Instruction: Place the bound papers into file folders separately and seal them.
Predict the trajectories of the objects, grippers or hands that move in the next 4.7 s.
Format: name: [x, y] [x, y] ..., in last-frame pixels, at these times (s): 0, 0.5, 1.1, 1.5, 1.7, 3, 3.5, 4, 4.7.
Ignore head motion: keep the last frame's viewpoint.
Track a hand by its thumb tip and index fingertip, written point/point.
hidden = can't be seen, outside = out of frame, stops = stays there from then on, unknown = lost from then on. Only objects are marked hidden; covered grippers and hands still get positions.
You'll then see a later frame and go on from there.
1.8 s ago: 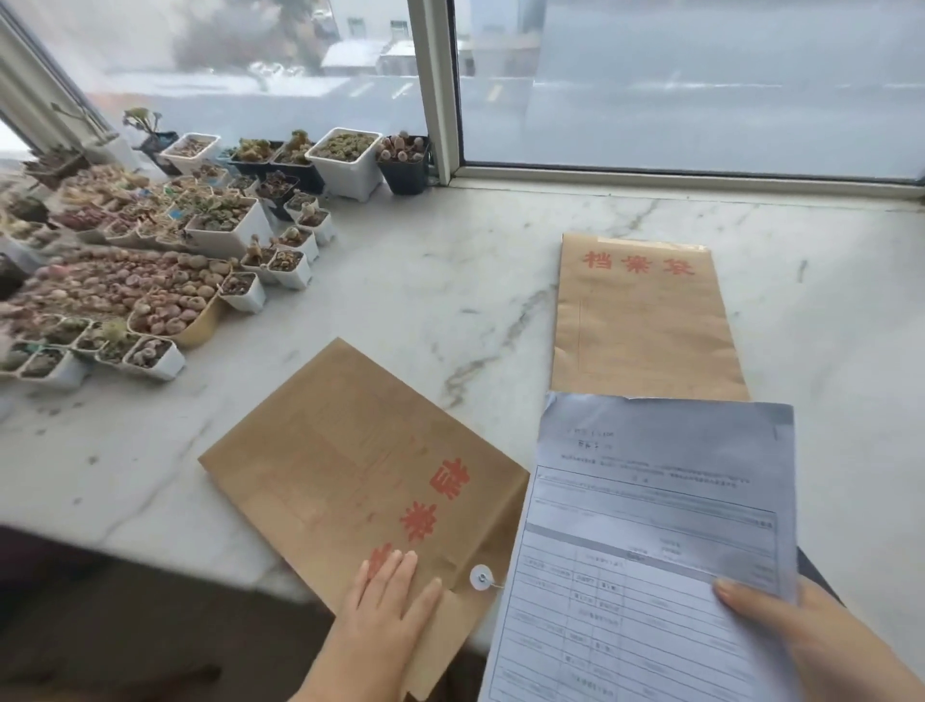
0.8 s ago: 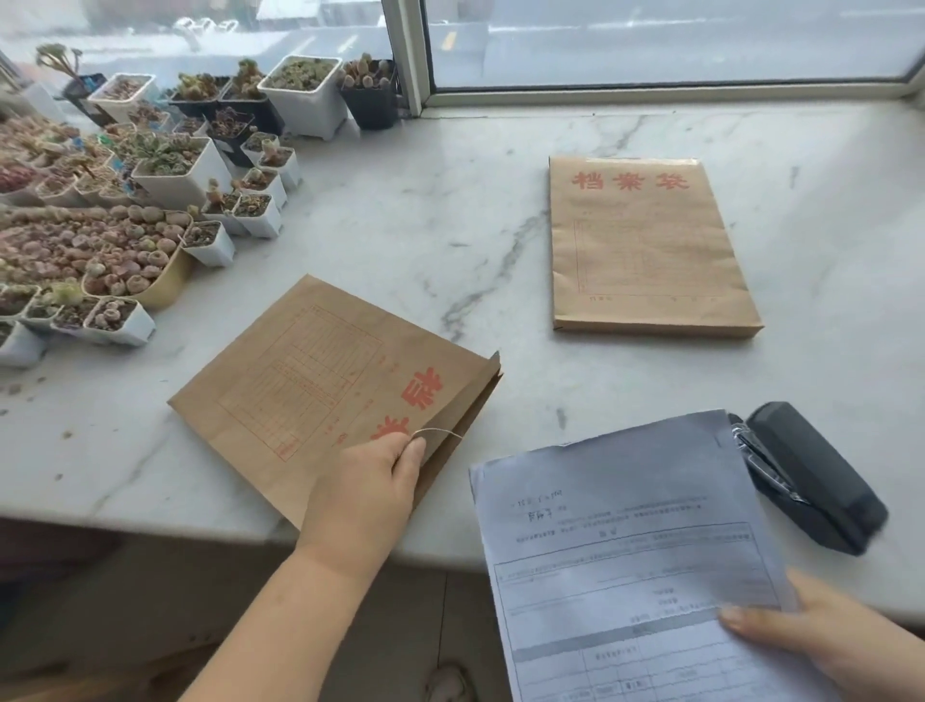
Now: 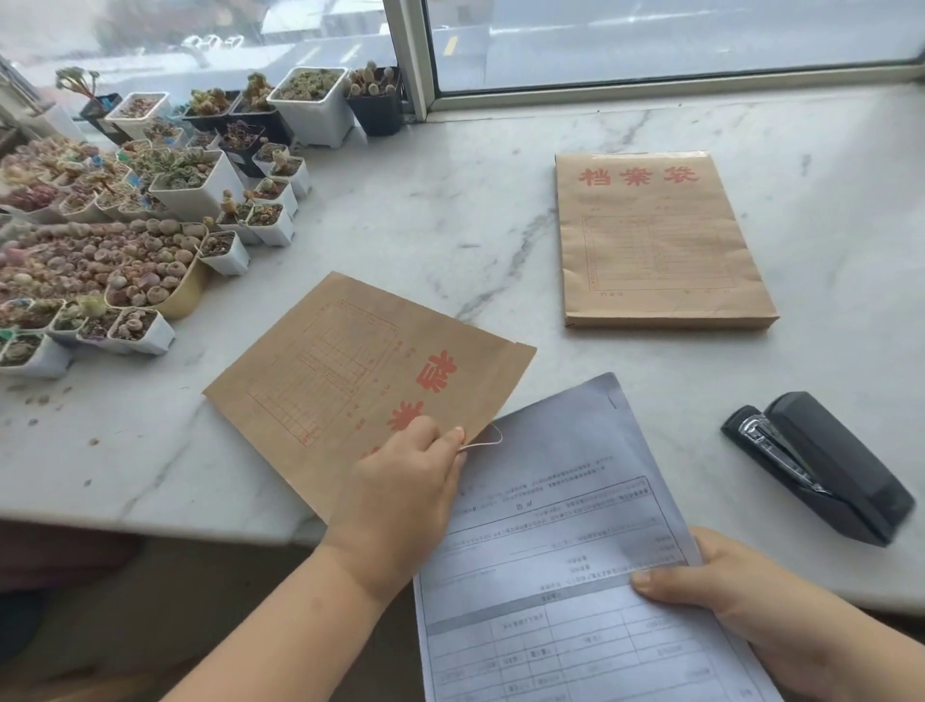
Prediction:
brown kraft file envelope with red characters: [364, 398] [452, 394] [446, 384] [506, 367] [562, 305] [481, 401] [477, 401] [502, 399] [497, 395]
stapled white printed papers: [571, 572] [584, 575] [572, 501] [594, 406] [614, 322] hidden hidden hidden hidden
left hand: [457, 452]/[459, 441] [500, 506]/[506, 487] [557, 441]/[538, 479] [611, 385]/[599, 429] [595, 215]/[572, 277] [311, 410]/[320, 418] [275, 401]/[271, 398] [391, 453]/[386, 410] [391, 447]/[334, 411]
right hand: [644, 603]/[594, 575] [584, 511]/[560, 491] [631, 593]/[601, 545] [555, 438]/[530, 430] [700, 357]/[702, 325] [407, 476]/[419, 449] [406, 488]/[416, 443] [411, 470]/[407, 442] [357, 398]/[357, 406]

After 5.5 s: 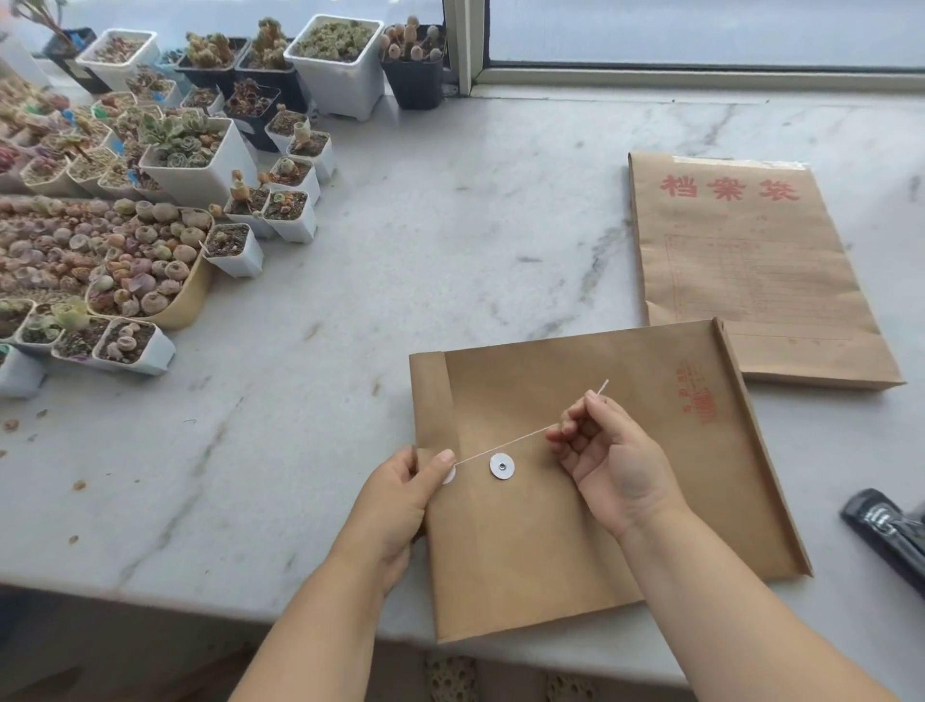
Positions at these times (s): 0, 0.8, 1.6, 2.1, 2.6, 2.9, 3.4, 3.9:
brown kraft file envelope with red characters: [600, 470] [624, 479] [601, 445] [733, 276] [793, 271] [766, 247] [743, 276] [911, 341]
brown kraft file envelope with red characters: [754, 265] [754, 265] [754, 265] [754, 265] [754, 265] [754, 265] [723, 401] [908, 477]
left hand: [459, 454]/[449, 473] [534, 467]/[524, 474] [473, 376]/[502, 387] [544, 381]/[531, 343] [657, 302]/[667, 277] [680, 275]/[663, 264] [672, 317]/[616, 330] [801, 369]/[794, 369]
right hand: [582, 394]/[579, 412] [520, 567]/[575, 603] [631, 625]/[637, 489] outside [915, 324]/[896, 277] [868, 260]/[847, 255] [854, 322]/[834, 298] outside

